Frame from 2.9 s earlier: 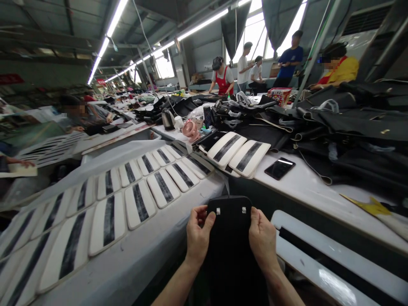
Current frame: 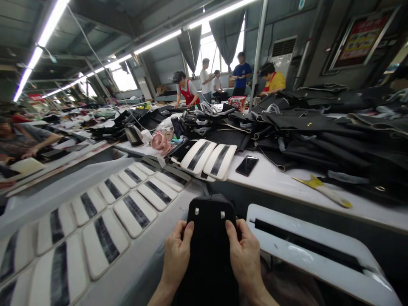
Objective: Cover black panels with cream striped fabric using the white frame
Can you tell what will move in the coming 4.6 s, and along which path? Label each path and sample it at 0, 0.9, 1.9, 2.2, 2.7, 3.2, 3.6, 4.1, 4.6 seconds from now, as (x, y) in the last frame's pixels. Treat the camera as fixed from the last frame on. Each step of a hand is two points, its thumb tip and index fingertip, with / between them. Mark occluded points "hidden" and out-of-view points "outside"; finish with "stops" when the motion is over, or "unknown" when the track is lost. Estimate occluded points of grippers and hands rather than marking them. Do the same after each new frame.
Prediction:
black bag with metal studs on its base panel: (210, 255) (213, 260) (211, 257) (207, 261) (209, 269) (218, 283) (221, 290) (219, 296) (228, 301)
left hand: (192, 224)/(193, 235) (194, 237)/(198, 249) (196, 203)/(209, 207) (200, 200)/(212, 209) (216, 220)/(224, 209) (226, 230)/(235, 219) (229, 232)/(236, 219) (230, 238)/(236, 217) (235, 239)/(240, 219)
right hand: (229, 222)/(232, 237) (224, 227)/(224, 225) (229, 232)/(233, 221) (218, 220)/(213, 211) (219, 236)/(211, 238) (236, 272)/(220, 273) (237, 271)/(224, 271) (236, 289)/(221, 282) outside

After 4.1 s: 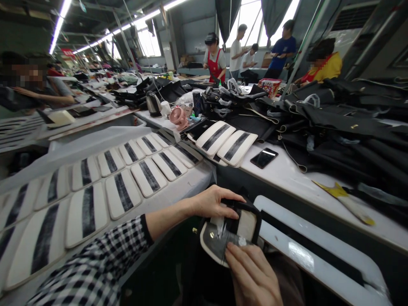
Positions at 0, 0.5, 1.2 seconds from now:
black bag with metal studs on its base panel: (220, 263) (228, 270) (220, 241)
left hand: (239, 220)/(248, 203) (244, 222)/(252, 206) (222, 204)/(219, 192)
right hand: (239, 263)/(225, 254) (242, 288)/(229, 279) (232, 227)/(243, 224)

